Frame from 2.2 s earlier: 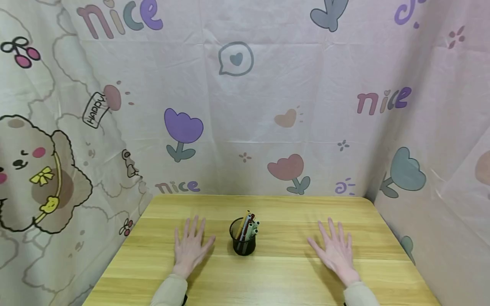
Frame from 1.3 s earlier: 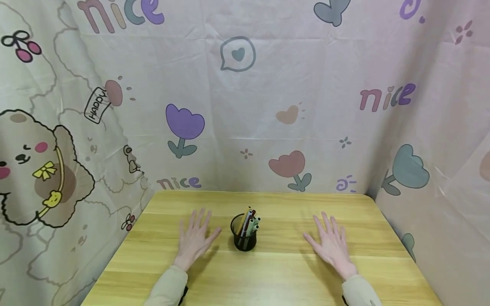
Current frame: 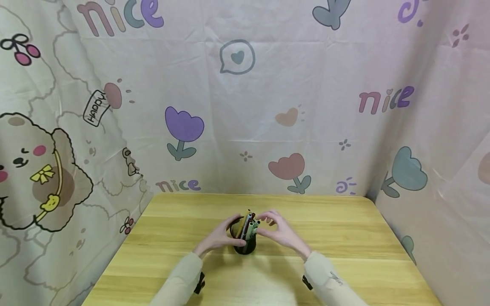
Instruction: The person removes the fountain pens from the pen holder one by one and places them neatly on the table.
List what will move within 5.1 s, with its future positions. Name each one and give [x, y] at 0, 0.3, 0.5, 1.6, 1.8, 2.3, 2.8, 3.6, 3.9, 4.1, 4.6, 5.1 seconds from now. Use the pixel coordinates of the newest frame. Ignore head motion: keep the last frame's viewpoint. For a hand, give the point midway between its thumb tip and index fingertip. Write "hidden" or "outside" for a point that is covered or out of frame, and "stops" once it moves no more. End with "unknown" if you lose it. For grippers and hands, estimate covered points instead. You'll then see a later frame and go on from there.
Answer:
mint green fountain pen: hidden hidden [251, 231] [249, 231] [250, 229] [248, 224] [257, 219] [277, 223] [286, 234] [286, 240] [283, 250] [281, 250]
right hand: [251, 227] [245, 228] [244, 228] [245, 230] [245, 227] [255, 219] [269, 211] [284, 220] [287, 222] [285, 227] [279, 240] [275, 241]

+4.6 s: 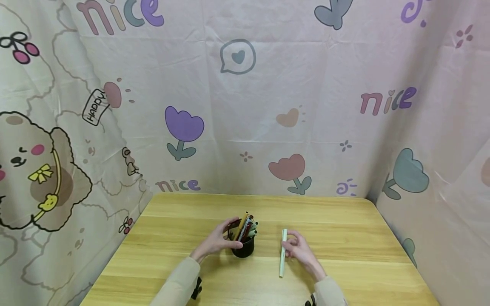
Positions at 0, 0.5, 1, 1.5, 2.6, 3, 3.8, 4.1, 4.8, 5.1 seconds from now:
mint green fountain pen: [283, 253] [281, 254] [280, 256] [279, 257] [276, 261] [284, 277] stops
right hand: [279, 241] [275, 243] [275, 243] [274, 242] [274, 242] [276, 243] [257, 241] [253, 240] [249, 238] [246, 239]

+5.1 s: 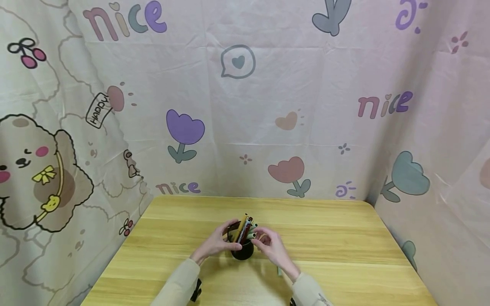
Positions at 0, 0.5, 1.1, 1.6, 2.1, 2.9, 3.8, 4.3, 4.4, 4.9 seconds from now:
mint green fountain pen: [251, 236] [251, 237] [251, 236] [253, 234] [259, 231] [271, 228] [285, 234] [291, 242] [293, 244] [293, 250]
right hand: [246, 240] [246, 240] [247, 238] [252, 234] [261, 230] [277, 222] [286, 225] [288, 230] [288, 231] [286, 239]

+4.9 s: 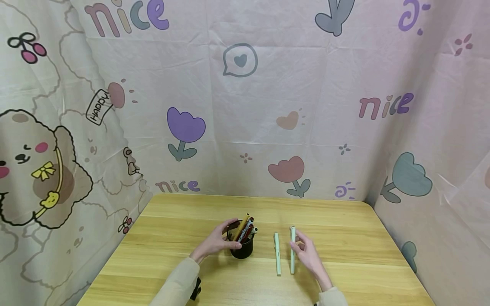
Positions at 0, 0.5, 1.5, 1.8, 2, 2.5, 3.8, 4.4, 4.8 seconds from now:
mint green fountain pen: [292, 250] [291, 254] [289, 257] [289, 258] [289, 259] [288, 258] [287, 259] [289, 270] [289, 270]
right hand: [286, 238] [285, 244] [281, 248] [280, 248] [280, 247] [280, 247] [279, 246] [280, 245] [276, 242]

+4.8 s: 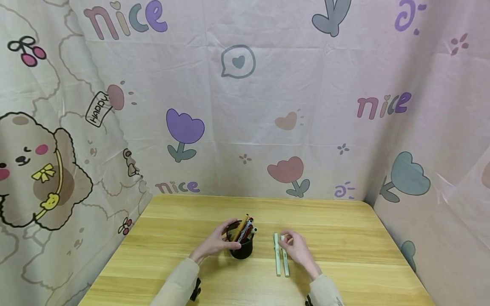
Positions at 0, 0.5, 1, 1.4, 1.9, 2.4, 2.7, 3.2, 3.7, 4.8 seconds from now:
mint green fountain pen: [252, 234] [252, 234] [252, 234] [252, 233] [252, 232] [253, 229] [253, 228] [255, 226] [261, 225] [279, 222]
right hand: [275, 242] [261, 238] [250, 235] [248, 235] [247, 234] [248, 231] [250, 230] [253, 228] [259, 225] [280, 219]

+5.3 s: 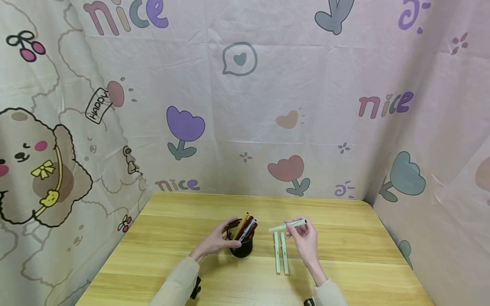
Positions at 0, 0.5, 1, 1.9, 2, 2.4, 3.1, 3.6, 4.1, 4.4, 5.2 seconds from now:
mint green fountain pen: [288, 225] [295, 232] [298, 243] [295, 250] [295, 251] [294, 253] stops
right hand: [286, 225] [292, 227] [292, 232] [289, 242] [289, 243] [288, 245] stops

